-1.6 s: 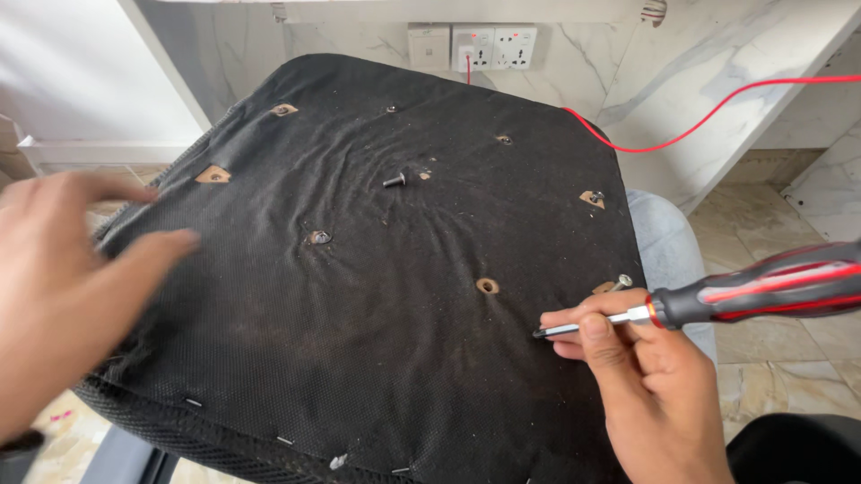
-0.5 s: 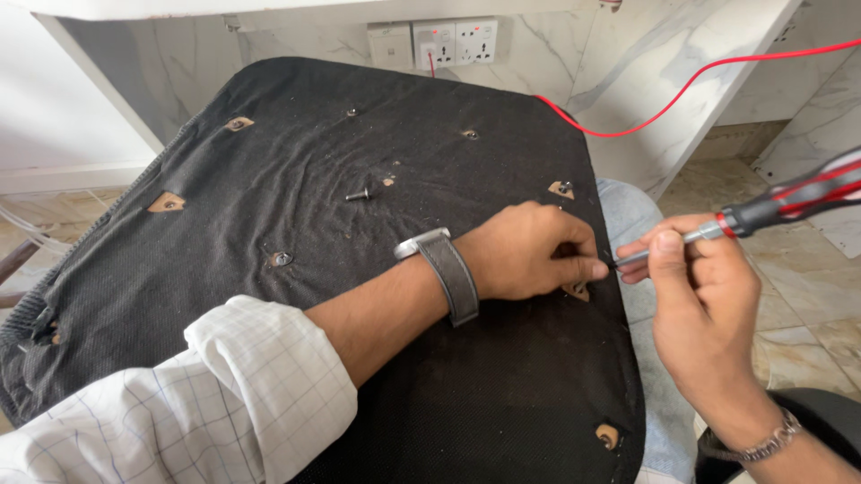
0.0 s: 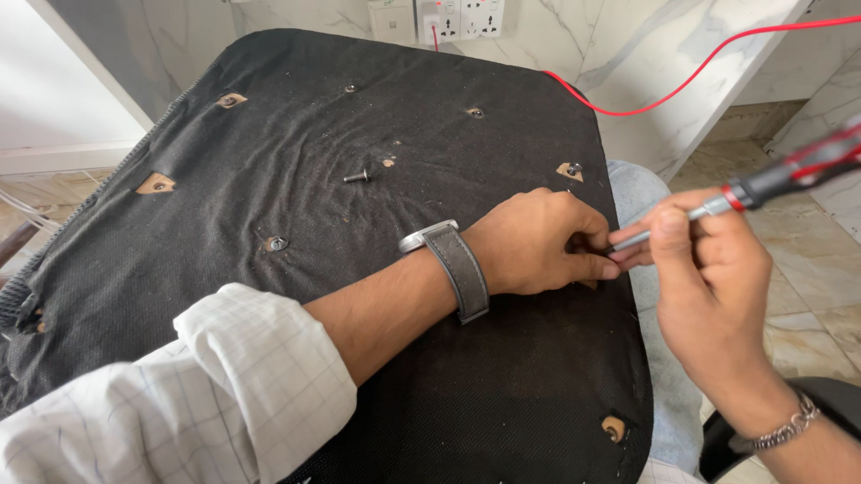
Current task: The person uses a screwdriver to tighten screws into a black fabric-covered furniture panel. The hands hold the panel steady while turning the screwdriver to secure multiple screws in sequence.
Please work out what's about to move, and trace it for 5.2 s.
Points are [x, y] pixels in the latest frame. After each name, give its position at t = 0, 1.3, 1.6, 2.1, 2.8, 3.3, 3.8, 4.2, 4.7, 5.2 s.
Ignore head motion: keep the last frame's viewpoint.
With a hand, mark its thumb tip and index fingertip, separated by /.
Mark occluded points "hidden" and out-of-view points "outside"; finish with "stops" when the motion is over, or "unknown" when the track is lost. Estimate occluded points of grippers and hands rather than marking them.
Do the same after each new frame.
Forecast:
red and black screwdriver: [760, 187] [747, 157] [721, 121] [727, 139] [686, 133] [687, 147] [689, 133] [698, 138] [688, 137] [684, 141]
left hand: [612, 273]/[597, 263] [593, 263]/[591, 256] [586, 266]/[580, 259] [588, 272]/[576, 263] [588, 272]/[581, 264] [585, 274]/[576, 257] [590, 272]/[583, 258] [587, 271]/[579, 260] stops
right hand: [666, 210]/[649, 215] [656, 199]/[634, 217] [635, 192]/[617, 218] [630, 210]/[613, 229] [598, 227]/[597, 231] [616, 224]/[585, 221] [629, 209]/[605, 202] [618, 214]/[615, 209] [609, 217]/[607, 219] [614, 221]/[600, 219]

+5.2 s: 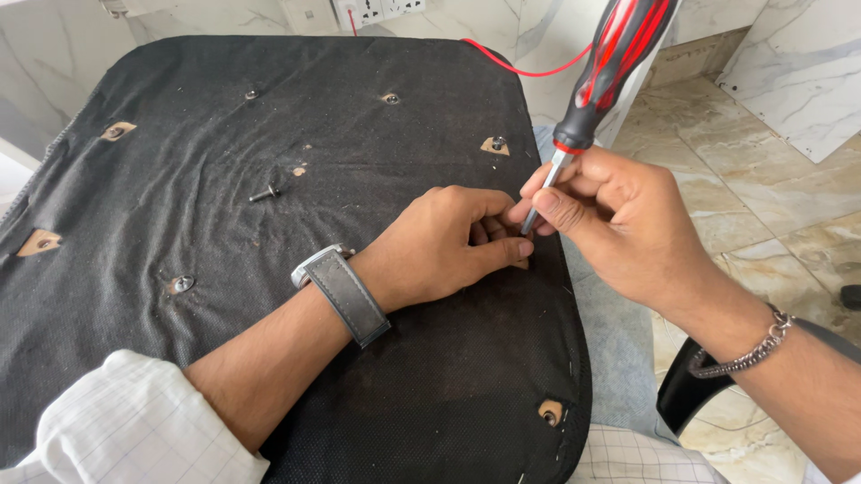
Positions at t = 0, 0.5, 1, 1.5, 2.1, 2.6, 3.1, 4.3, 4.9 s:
right hand: [539, 195]/[528, 194] [546, 188]/[523, 184] [544, 192]/[531, 194] [544, 196]/[528, 190] [542, 198]/[527, 197] [547, 194]/[528, 192] [545, 200]/[530, 200] [535, 205]/[528, 206] [534, 203]/[508, 198]

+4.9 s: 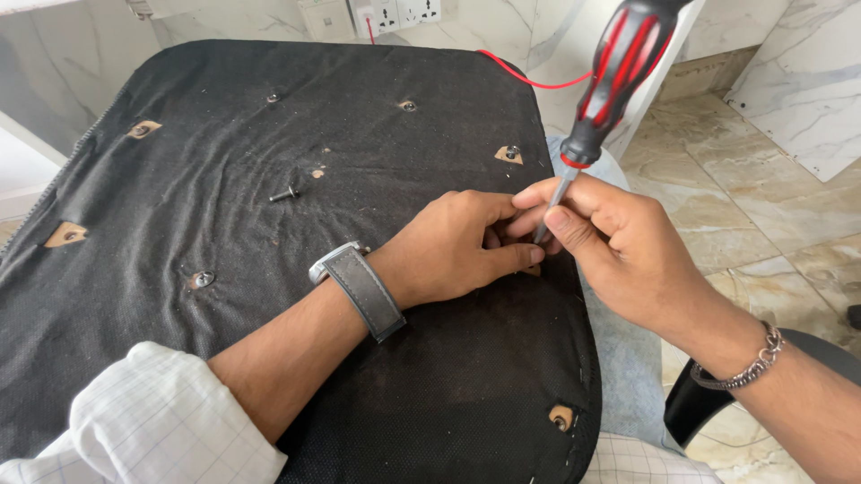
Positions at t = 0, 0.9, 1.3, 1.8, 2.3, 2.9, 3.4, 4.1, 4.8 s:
red and black screwdriver: [601, 108] [604, 111] [596, 104] [593, 114] [579, 119] [618, 109] [621, 106] [602, 102] [612, 101]
right hand: [547, 211]/[521, 205] [548, 210]/[525, 208] [548, 214]/[524, 207] [539, 224]/[526, 217] [535, 228]/[526, 215] [542, 220]/[537, 210] [548, 208]/[550, 209] [549, 215]/[536, 201] [552, 211]/[528, 208]

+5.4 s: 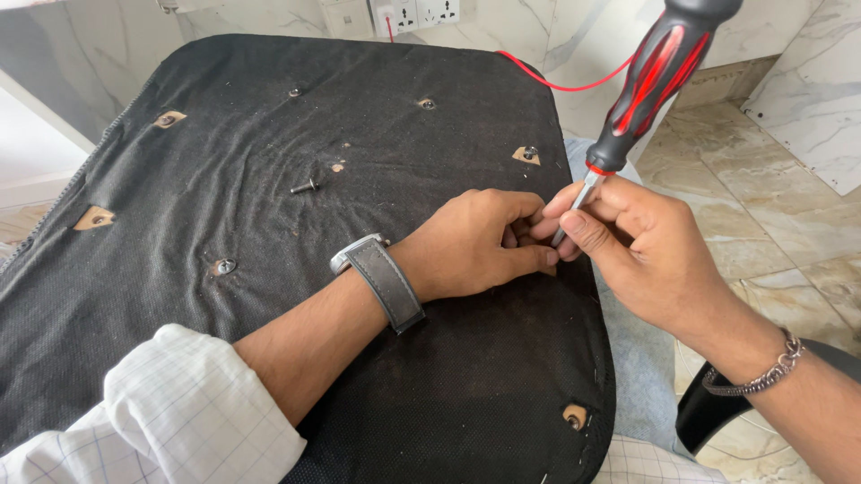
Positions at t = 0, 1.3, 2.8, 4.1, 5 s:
red and black screwdriver: [636, 108] [642, 112] [595, 119] [617, 136] [538, 123]
right hand: [567, 214]/[549, 214] [565, 224]/[564, 217] [554, 226]/[544, 228] [538, 243]/[550, 237] [544, 235]/[543, 233]

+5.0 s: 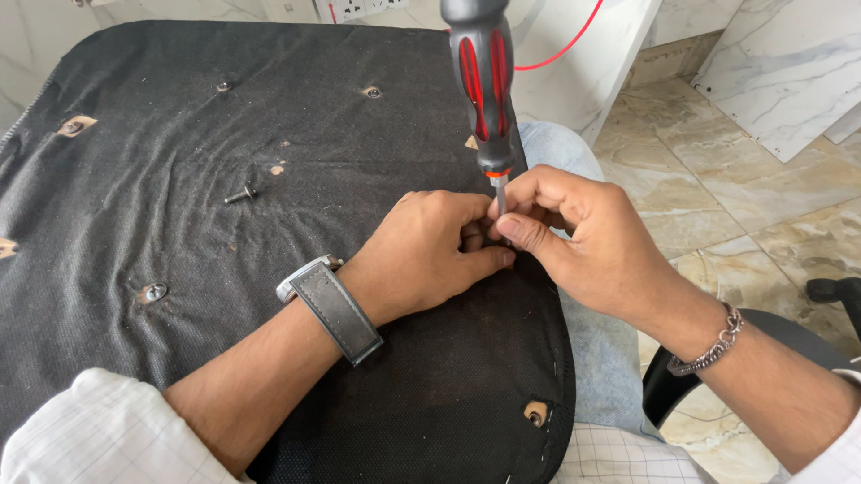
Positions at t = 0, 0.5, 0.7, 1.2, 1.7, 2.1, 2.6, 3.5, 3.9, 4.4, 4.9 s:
red and black screwdriver: [488, 110] [584, 103] [562, 111] [573, 108] [571, 107] [570, 111] [567, 113] [560, 110] [516, 107] [557, 109] [559, 115]
right hand: [503, 226]/[502, 223] [518, 204]/[504, 214] [506, 211]/[507, 210] [499, 220]/[517, 219] [505, 217]/[511, 218] [505, 224]/[512, 219] [505, 226]/[506, 226] [509, 229]/[494, 229] [502, 231]/[490, 221] [510, 214]/[506, 216] [508, 219]/[500, 223]

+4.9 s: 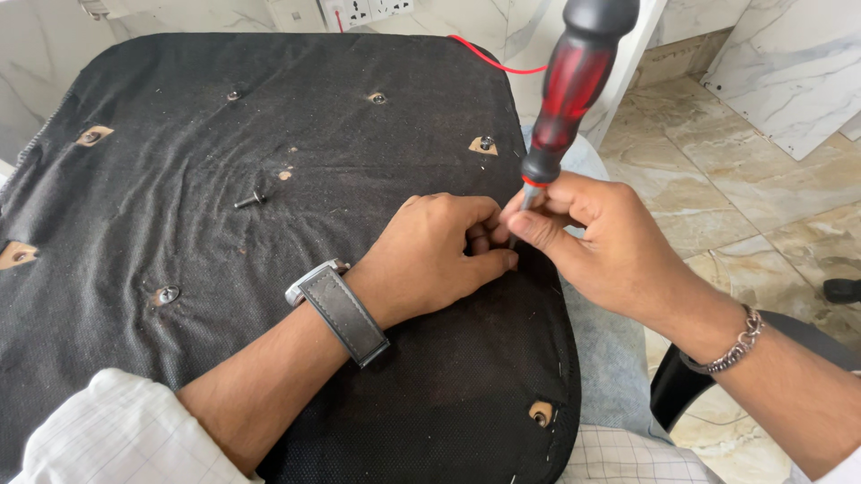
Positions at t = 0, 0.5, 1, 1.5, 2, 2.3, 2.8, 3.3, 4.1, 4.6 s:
red and black screwdriver: [561, 118] [577, 118] [582, 108] [585, 106] [575, 106] [576, 111] [569, 110] [563, 116] [547, 112] [541, 114]

